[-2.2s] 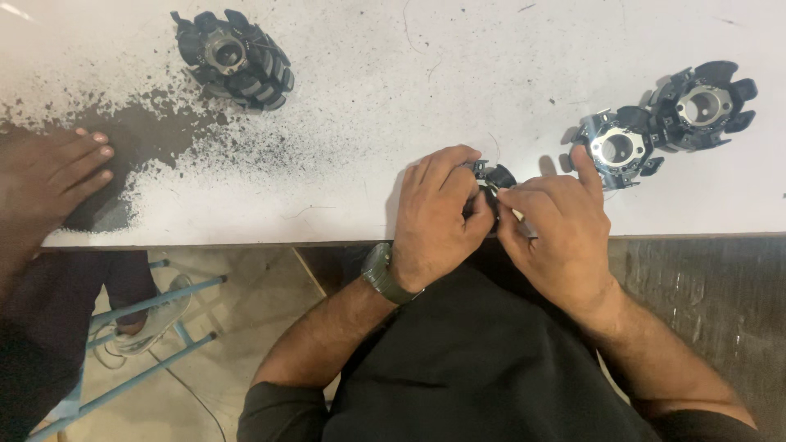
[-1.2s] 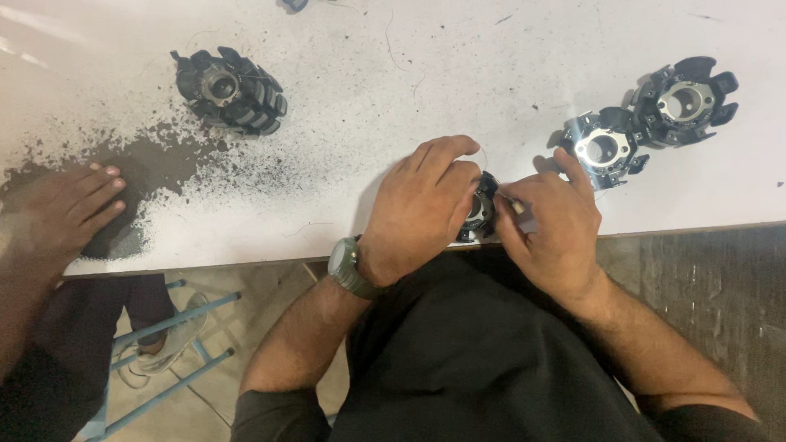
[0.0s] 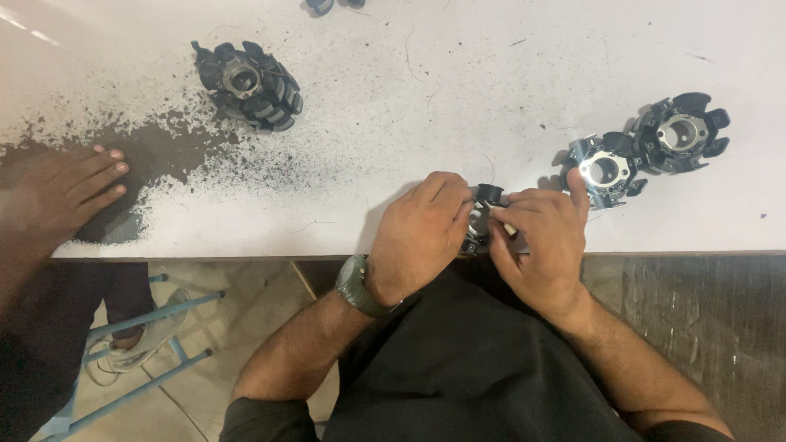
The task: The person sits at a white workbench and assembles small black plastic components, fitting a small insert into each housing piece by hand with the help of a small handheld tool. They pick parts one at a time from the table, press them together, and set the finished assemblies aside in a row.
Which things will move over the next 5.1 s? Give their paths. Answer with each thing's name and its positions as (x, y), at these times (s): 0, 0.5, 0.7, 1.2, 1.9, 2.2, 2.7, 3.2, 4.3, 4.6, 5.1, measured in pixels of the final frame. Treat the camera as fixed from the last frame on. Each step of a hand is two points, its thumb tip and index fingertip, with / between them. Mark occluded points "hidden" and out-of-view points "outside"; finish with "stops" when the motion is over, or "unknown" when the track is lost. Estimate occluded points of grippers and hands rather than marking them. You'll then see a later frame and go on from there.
small blade with taped yellow handle: (508, 227) (504, 230) (504, 228) (534, 214) outside outside (653, 167) (562, 182) (575, 207) (522, 227) (515, 239)
black stator core with metal ring: (479, 219) (479, 220) (480, 221) (487, 223) (624, 162) (782, 88) hidden hidden hidden hidden hidden
black stator core with metal ring: (604, 171) (604, 171) (604, 171) (604, 171) (624, 176) (782, 99) hidden hidden hidden hidden hidden
black stator core with metal ring: (682, 133) (682, 133) (682, 133) (682, 133) (682, 133) outside hidden hidden hidden hidden hidden
black stator core with metal ring: (243, 80) (243, 80) (243, 80) (243, 80) (243, 80) (243, 80) (243, 80) (279, 125) (481, 217) stops
black stator core with metal ring: (257, 91) (257, 91) (257, 91) (257, 91) (257, 91) (257, 91) (257, 91) (294, 136) (318, 172) stops
black stator core with metal ring: (269, 102) (269, 102) (269, 102) (269, 102) (269, 102) (269, 102) (269, 102) (306, 145) (327, 180) stops
left hand: (468, 207)/(464, 194) (461, 220)/(461, 204) (461, 219)/(461, 203) (462, 211)/(442, 172) (628, 204)/(670, 106) (747, 153)/outside (365, 226)/(344, 174) (270, 158)/(217, 97) (504, 241)/(494, 161) (483, 226)/(481, 205) (477, 225)/(475, 212)
right hand: (494, 221)/(499, 214) (492, 224)/(496, 216) (491, 221)/(497, 215) (533, 211)/(544, 205) outside outside (654, 185)/(661, 173) (565, 189)/(579, 171) (571, 214)/(594, 195) (518, 231)/(531, 215) (502, 234)/(510, 219)

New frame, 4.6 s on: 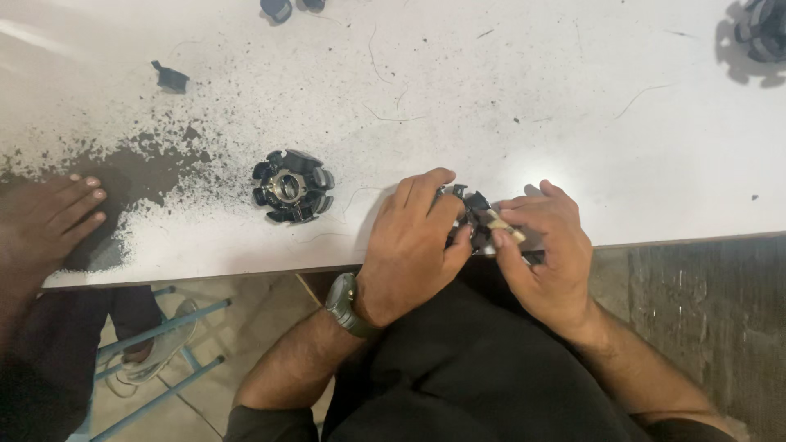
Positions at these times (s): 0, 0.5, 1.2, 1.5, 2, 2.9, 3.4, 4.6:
small blade with taped yellow handle: (504, 227) (498, 240) (495, 239) (493, 240) (501, 222) (496, 241) (493, 248) (513, 212)
black stator core with metal ring: (464, 221) (461, 223) (461, 222) (460, 222) (455, 225) (462, 228) (461, 226) (587, 125)
black stator core with metal ring: (290, 187) (290, 187) (290, 187) (290, 187) (290, 187) (290, 187) (290, 187) (440, 225)
left hand: (463, 230)/(457, 208) (458, 228)/(454, 215) (458, 223)/(455, 216) (457, 223)/(451, 213) (444, 215)/(443, 205) (443, 221)/(439, 213) (440, 228)/(437, 216) (464, 265)/(432, 204)
right hand: (500, 231)/(511, 215) (484, 235)/(490, 221) (484, 234)/(486, 220) (483, 232)/(484, 223) (488, 218)/(494, 208) (479, 229)/(484, 222) (474, 227)/(475, 222) (508, 219)/(522, 205)

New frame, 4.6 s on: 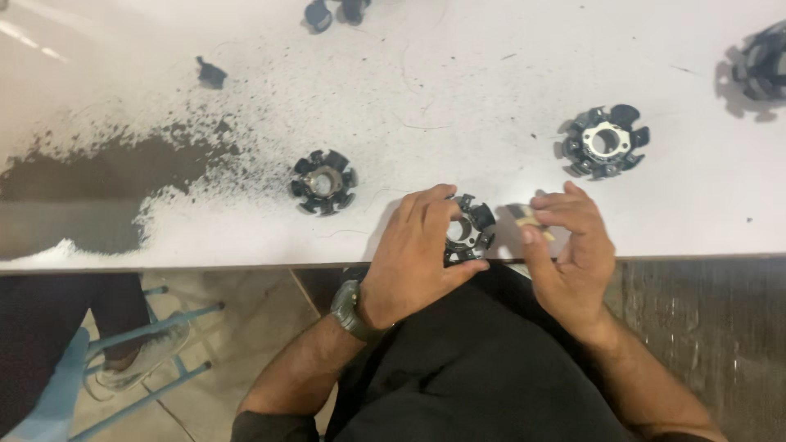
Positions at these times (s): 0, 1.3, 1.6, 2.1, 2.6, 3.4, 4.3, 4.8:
small blade with taped yellow handle: (532, 221) (501, 250) (498, 249) (502, 248) (515, 235) (502, 254) (497, 256) (602, 174)
black stator core with metal ring: (461, 230) (465, 231) (466, 229) (467, 228) (468, 230) (470, 236) (467, 239) (578, 175)
black stator core with metal ring: (323, 182) (323, 182) (323, 182) (323, 182) (323, 182) (323, 182) (323, 182) (343, 183)
left hand: (482, 269)/(456, 208) (460, 235)/(459, 221) (470, 239)/(466, 227) (464, 231)/(458, 224) (461, 228)/(458, 201) (456, 221)/(455, 205) (445, 246)/(444, 233) (382, 204)/(316, 136)
right hand: (526, 227)/(541, 214) (487, 245)/(494, 232) (485, 242)/(492, 230) (490, 243)/(497, 231) (501, 234)/(509, 224) (486, 245)/(492, 237) (484, 240)/(481, 233) (600, 186)/(603, 177)

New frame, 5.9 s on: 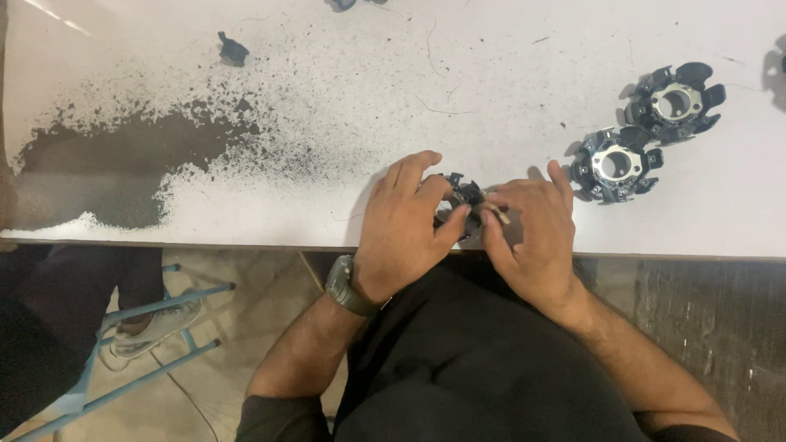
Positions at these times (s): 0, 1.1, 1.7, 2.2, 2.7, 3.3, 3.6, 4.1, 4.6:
small blade with taped yellow handle: (496, 211) (487, 227) (487, 228) (488, 227) (499, 222) (497, 217) (486, 232) stops
black stator core with metal ring: (454, 206) (454, 210) (456, 207) (456, 209) (448, 215) (458, 222) stops
left hand: (458, 213)/(446, 196) (454, 219)/(450, 208) (453, 211)/(446, 208) (454, 211)/(446, 207) (437, 209)/(432, 178) (447, 220)/(451, 203) (441, 211)/(439, 200) (435, 222)/(435, 213) (438, 226)/(437, 219)
right hand: (485, 213)/(491, 198) (476, 222)/(480, 211) (476, 225)/(482, 213) (475, 224)/(478, 214) (483, 218)/(489, 206) (478, 209)/(483, 195) (469, 228)/(473, 217) stops

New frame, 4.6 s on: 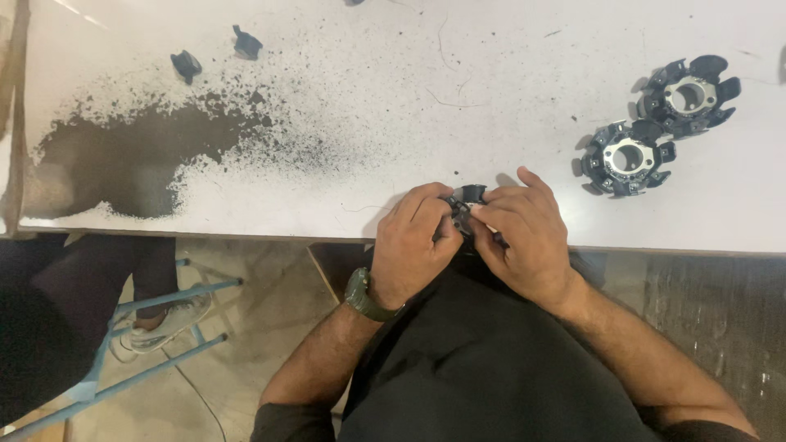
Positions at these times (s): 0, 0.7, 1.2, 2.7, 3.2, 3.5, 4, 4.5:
small blade with taped yellow handle: (489, 226) hidden hidden outside (749, 200) (653, 185) (511, 162) (432, 240)
black stator core with metal ring: (628, 158) (628, 158) (628, 158) (746, 123) outside hidden hidden hidden
black stator core with metal ring: (464, 215) (466, 216) (465, 217) outside hidden hidden hidden hidden
left hand: (446, 218)/(445, 210) (450, 221)/(448, 217) (449, 222)/(447, 216) (738, 184)/outside outside (675, 132)/(692, 42) (464, 254)/(471, 184) (198, 42)/outside
right hand: (474, 220)/(475, 208) (476, 222)/(476, 211) (474, 220)/(476, 210) outside unknown

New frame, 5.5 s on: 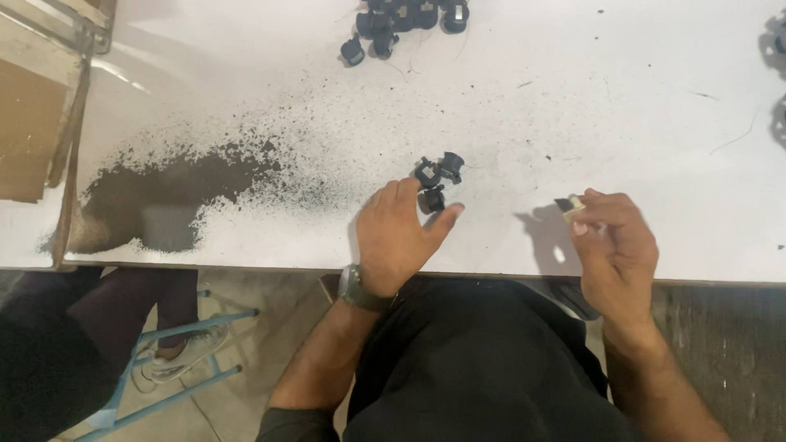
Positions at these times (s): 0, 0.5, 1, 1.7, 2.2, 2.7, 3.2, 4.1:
small blade with taped yellow handle: (572, 209) (487, 215) (499, 222) (495, 263) (502, 269) (502, 274) (502, 286) (497, 223)
small black plastic bobbin: (431, 199) (458, 242) (480, 240) stops
left hand: (451, 216)/(419, 193) (455, 253)/(459, 225) (465, 265)/(468, 254) (467, 264)/(453, 247) (465, 258)/(462, 248) (467, 258)/(468, 251) (463, 257)/(461, 249) (460, 253)/(453, 242)
right hand: (580, 221)/(577, 216) (474, 267)/(480, 231) (486, 259)/(490, 232) (494, 270)/(503, 254) (490, 264)/(493, 253) (488, 265)/(491, 260) (490, 271)/(491, 268) (482, 259)/(488, 228)

